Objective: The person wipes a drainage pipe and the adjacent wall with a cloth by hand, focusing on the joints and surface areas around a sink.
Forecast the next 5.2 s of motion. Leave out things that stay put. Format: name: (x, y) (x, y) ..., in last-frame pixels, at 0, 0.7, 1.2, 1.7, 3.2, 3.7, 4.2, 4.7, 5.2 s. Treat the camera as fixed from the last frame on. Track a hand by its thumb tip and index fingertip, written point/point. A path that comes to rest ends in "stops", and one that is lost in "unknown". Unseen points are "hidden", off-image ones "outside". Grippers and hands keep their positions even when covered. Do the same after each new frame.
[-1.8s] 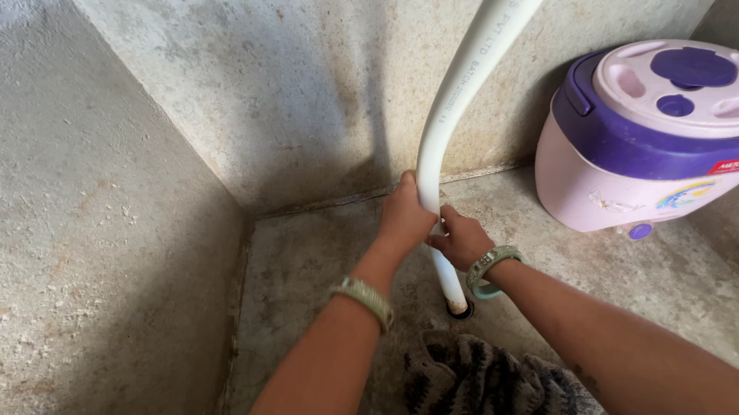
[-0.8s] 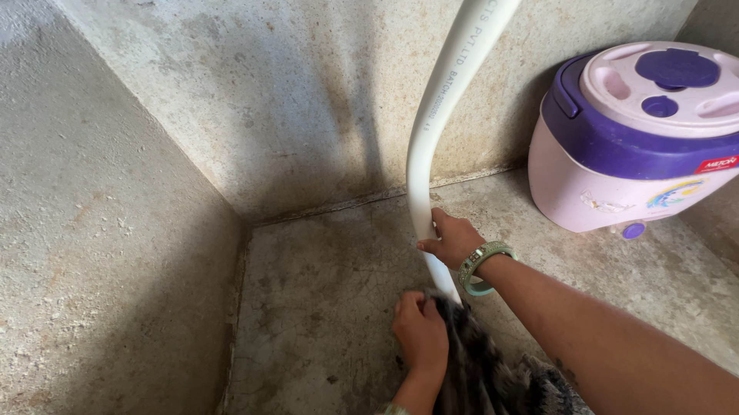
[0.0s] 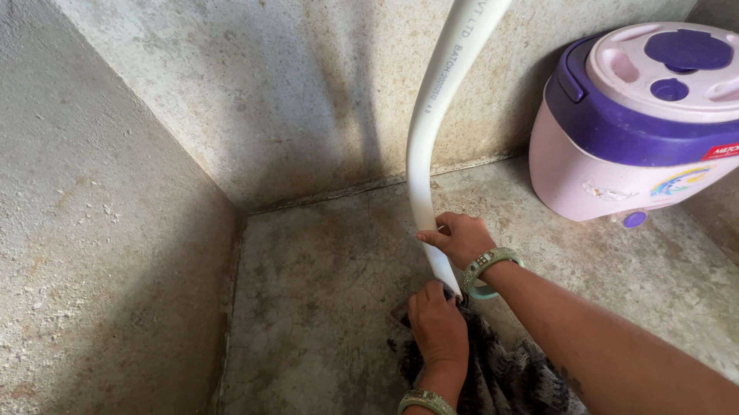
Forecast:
left hand: (454, 298)/(441, 286) (450, 302)/(444, 290) (455, 317)/(461, 309) (456, 332)/(456, 318) (440, 301)/(429, 289) (447, 314)/(437, 303) (470, 329)/(469, 317) (462, 309)/(455, 300) (444, 308)/(433, 308)
right hand: (418, 237)/(434, 231) (430, 260)/(436, 249) (428, 262)/(434, 250) (430, 261)/(436, 250) stops

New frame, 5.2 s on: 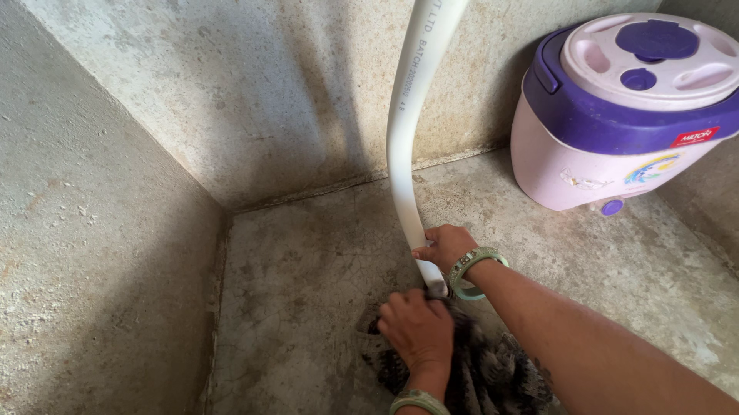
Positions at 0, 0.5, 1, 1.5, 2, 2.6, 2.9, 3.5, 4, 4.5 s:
black and grey knitted cloth: (464, 360) (458, 358) (456, 359) (455, 356) (459, 356) (437, 311) (435, 313) (440, 318) (445, 334) (453, 372)
left hand: (428, 299)/(417, 300) (419, 296)/(408, 291) (424, 299)/(414, 295) (403, 294)/(392, 288) (408, 291)/(399, 288) (407, 237)/(387, 221) (411, 249)/(397, 232) (424, 285)/(410, 267) (428, 314)/(419, 297) (438, 361)/(445, 348)
right hand: (413, 256)/(422, 247) (415, 257)/(422, 246) (418, 265)/(425, 247) (421, 272)/(425, 251) (461, 329)/(464, 312) (424, 220)/(422, 203) (425, 235)/(417, 220) (442, 274)/(436, 260) (449, 319)/(447, 296) (462, 364)/(463, 350)

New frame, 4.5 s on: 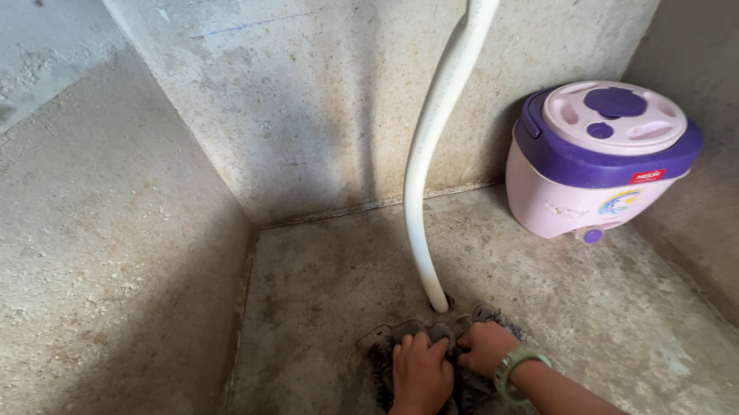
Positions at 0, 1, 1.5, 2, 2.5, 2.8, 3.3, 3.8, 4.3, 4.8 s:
black and grey knitted cloth: (453, 367) (468, 354) (464, 358) (462, 357) (455, 356) (451, 347) (453, 354) (453, 360) (456, 365) (460, 364)
left hand: (440, 354)/(446, 345) (453, 318)/(452, 300) (454, 330)/(455, 306) (453, 334)/(441, 307) (432, 309)/(424, 302) (423, 290)/(415, 282) (427, 294)/(422, 287) (438, 306)/(433, 299) (440, 316)/(436, 306) (450, 353)/(446, 336)
right hand: (461, 361)/(462, 351) (472, 334)/(475, 309) (472, 337)/(472, 308) (461, 337)/(458, 311) (449, 301)/(451, 291) (436, 282)/(440, 273) (439, 291)/(440, 285) (449, 302)/(449, 295) (452, 315)/(448, 300) (469, 339)/(469, 316)

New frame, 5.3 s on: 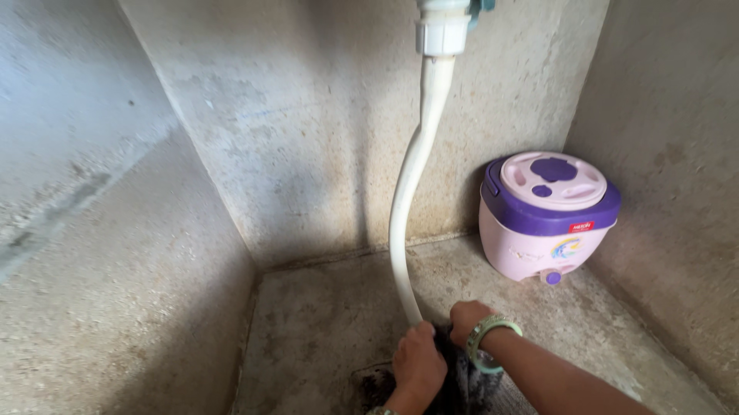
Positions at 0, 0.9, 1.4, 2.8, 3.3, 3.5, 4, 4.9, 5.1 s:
black and grey knitted cloth: (460, 378) (414, 241) (423, 175) (404, 245) (410, 259) (408, 261) (364, 193) (397, 68) (387, 57)
left hand: (433, 348)/(430, 334) (412, 175)/(405, 164) (428, 90)/(414, 83) (406, 194)/(396, 188) (401, 227)/(388, 225) (397, 236)/(392, 246) (380, 203)/(388, 205) (414, 48)/outside (421, 32)/outside
right hand: (460, 331)/(461, 328) (454, 145)/(467, 145) (464, 76)/(478, 71) (428, 182)/(430, 177) (418, 202)/(424, 207) (407, 200)/(412, 205) (345, 194)/(351, 185) outside outside

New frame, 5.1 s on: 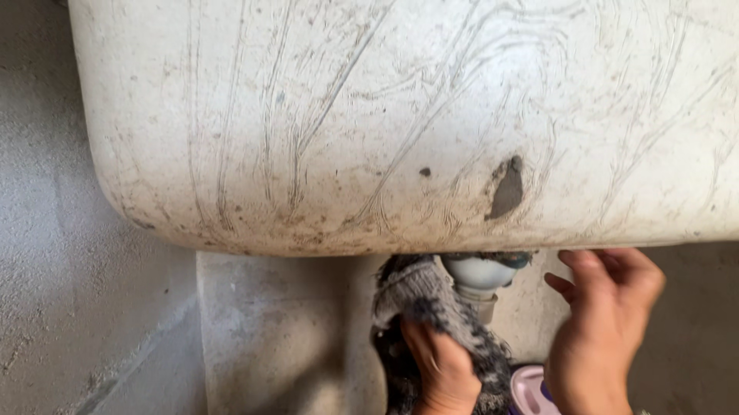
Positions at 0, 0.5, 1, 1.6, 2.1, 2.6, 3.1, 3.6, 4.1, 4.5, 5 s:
black and grey knitted cloth: (436, 329) (429, 320) (436, 322) (447, 337) (435, 362) outside outside outside outside outside outside
left hand: (467, 315)/(431, 277) (474, 285)/(443, 255) (475, 275)/(455, 251) (467, 280)/(446, 264) (404, 276)/(366, 260) (516, 274)/(483, 240) (603, 267)/(553, 245) (638, 265)/(623, 248) (671, 264)/(669, 225) outside outside
right hand: (586, 256)/(602, 246) (641, 242)/(637, 212) (606, 239)/(651, 202) (600, 246)/(652, 208) (607, 243)/(659, 207) (629, 271)/(635, 222) (719, 275)/(695, 245) outside outside outside outside

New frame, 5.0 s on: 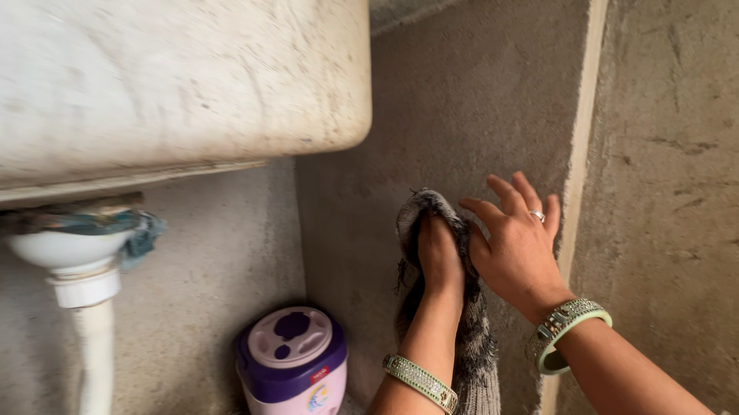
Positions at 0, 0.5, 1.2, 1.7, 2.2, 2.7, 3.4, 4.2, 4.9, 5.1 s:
black and grey knitted cloth: (448, 294) (459, 303) (530, 348) (491, 301) (479, 304) (476, 321) (474, 366) (464, 361) (473, 387) (467, 354)
left hand: (432, 211)/(446, 202) (487, 241)/(494, 239) (545, 253)/(548, 249) (549, 236)/(541, 233) (537, 258)/(524, 255) (516, 281)/(509, 272) (511, 337)/(517, 330) (473, 301)/(476, 306) (497, 342)/(498, 337) (513, 322)/(513, 316)
right hand: (479, 234)/(466, 203) (521, 262)/(499, 222) (599, 287)/(563, 236) (550, 245)/(554, 201) (525, 264)/(572, 216) (521, 283)/(567, 241) (520, 296)/(567, 259) (522, 305)/(567, 271) (514, 308)/(568, 271) (521, 305)/(567, 271)

